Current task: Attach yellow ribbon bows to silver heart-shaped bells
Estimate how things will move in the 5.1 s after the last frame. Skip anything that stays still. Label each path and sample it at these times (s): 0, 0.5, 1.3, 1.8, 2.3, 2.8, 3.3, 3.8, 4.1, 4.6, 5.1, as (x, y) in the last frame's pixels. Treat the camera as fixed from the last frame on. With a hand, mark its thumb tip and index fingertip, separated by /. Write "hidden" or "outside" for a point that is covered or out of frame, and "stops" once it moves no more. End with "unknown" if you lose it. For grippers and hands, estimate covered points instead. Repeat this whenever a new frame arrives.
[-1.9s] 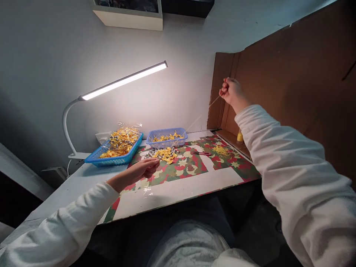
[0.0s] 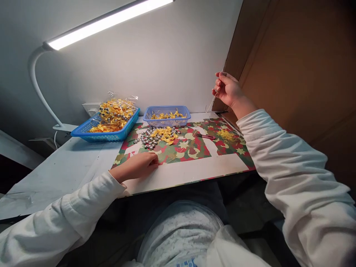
thin yellow string: (195, 133) (194, 128) (203, 121) (205, 119) (203, 116) (201, 114) (198, 112) (195, 114) (193, 110) (193, 103) (193, 77)
left hand: (157, 164)/(155, 168) (154, 154)/(149, 159) (148, 147)/(147, 147) (182, 153)/(180, 152) (184, 148)/(181, 149) (174, 154)/(168, 159) (168, 152)/(163, 156) (164, 150)/(159, 153) (161, 148)/(157, 151) (164, 145)/(159, 148) (192, 59)/(193, 68)
right hand: (217, 68)/(216, 76) (219, 74)/(220, 80) (215, 77)/(216, 83) (213, 74)/(214, 80) (214, 72)/(215, 79) (219, 77)/(218, 83) (219, 78)/(218, 81) (220, 76)/(220, 81) (222, 70)/(221, 76) (223, 52)/(219, 59) (190, 26)/(189, 31)

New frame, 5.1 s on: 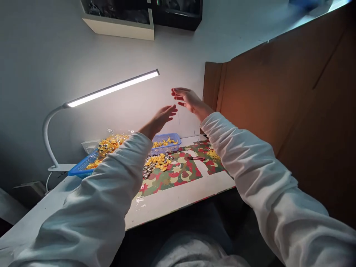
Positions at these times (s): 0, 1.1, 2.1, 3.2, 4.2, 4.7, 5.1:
thin yellow string: (179, 115) hidden (162, 162) (177, 164) (169, 168) stops
left hand: (176, 105)/(178, 109) (179, 250)/outside (162, 156)/(163, 164) (179, 163)/(174, 174) (171, 167)/(162, 172) (170, 166)/(162, 171) (168, 164)/(162, 169)
right hand: (172, 87)/(172, 90) (137, 152)/(141, 155) (162, 166)/(164, 172) (172, 166)/(176, 170) (190, 157)/(193, 155) (188, 160)/(190, 159) (186, 159)/(189, 159)

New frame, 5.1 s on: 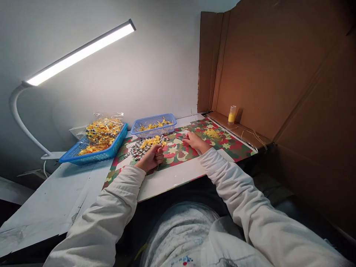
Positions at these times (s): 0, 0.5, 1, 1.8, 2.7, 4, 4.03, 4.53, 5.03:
thin yellow string: (161, 149) (162, 149) (163, 148) (164, 148) (163, 147) (164, 147) (164, 147) (165, 147) (168, 146)
small silver bell: hidden (173, 151) (175, 150) (183, 143) (165, 150) (170, 147) stops
left hand: (163, 146)/(156, 151) (163, 146)/(157, 152) (163, 146)/(157, 152) (164, 146)/(157, 152) (163, 144)/(156, 151) (163, 144)/(156, 151) (163, 144)/(156, 151) (162, 143)/(157, 151) (166, 144)/(168, 145)
right hand: (181, 140)/(185, 140) (176, 152)/(179, 149) (177, 150)/(181, 149) (182, 144)/(184, 143) (165, 153)/(164, 150) (170, 150)/(170, 146) (170, 151)/(170, 146) (168, 149)/(168, 151) (172, 149)/(173, 152)

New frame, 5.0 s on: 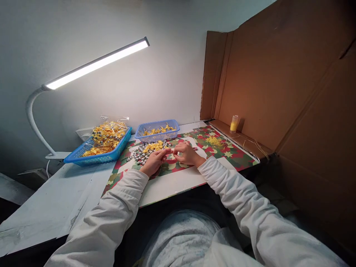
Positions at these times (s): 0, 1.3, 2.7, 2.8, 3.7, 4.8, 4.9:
left hand: (169, 149)/(171, 151) (168, 154)/(168, 158) (168, 157)/(167, 155) (168, 157)/(168, 155) (169, 157)/(166, 159) stops
right hand: (175, 155)/(176, 157) (169, 157)/(170, 157) (170, 155)/(172, 156) (170, 155)/(172, 157) (168, 153)/(172, 154) (172, 155)/(171, 156) (172, 155)/(171, 157)

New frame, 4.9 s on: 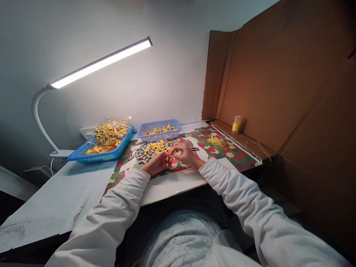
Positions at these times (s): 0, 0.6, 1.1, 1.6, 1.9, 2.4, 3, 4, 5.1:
left hand: (170, 155)/(165, 159) (170, 151)/(166, 158) (170, 149)/(166, 156) (172, 152)/(170, 158) (171, 151)/(166, 158) (166, 148)/(161, 155) (166, 148)/(161, 155) (169, 151)/(162, 156) (160, 148)/(156, 152)

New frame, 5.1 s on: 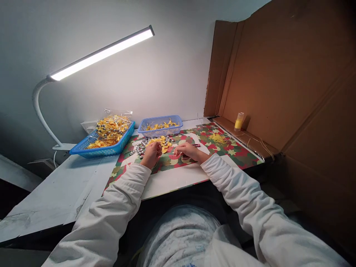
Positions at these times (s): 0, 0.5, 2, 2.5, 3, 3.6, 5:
red thread snips: (194, 145) hidden (186, 146) (188, 145) (177, 143) (177, 146) hidden
left hand: (161, 143)/(157, 147) (161, 143)/(155, 148) (172, 145)/(169, 152) (172, 145)/(169, 151) (170, 143)/(168, 148) (173, 145)/(170, 151) (187, 156)/(182, 170)
right hand: (176, 152)/(177, 155) (178, 149)/(180, 153) (186, 148)/(189, 145) (188, 144)/(189, 145) (175, 140)/(178, 149) (173, 144)/(179, 150) (148, 129)/(153, 134)

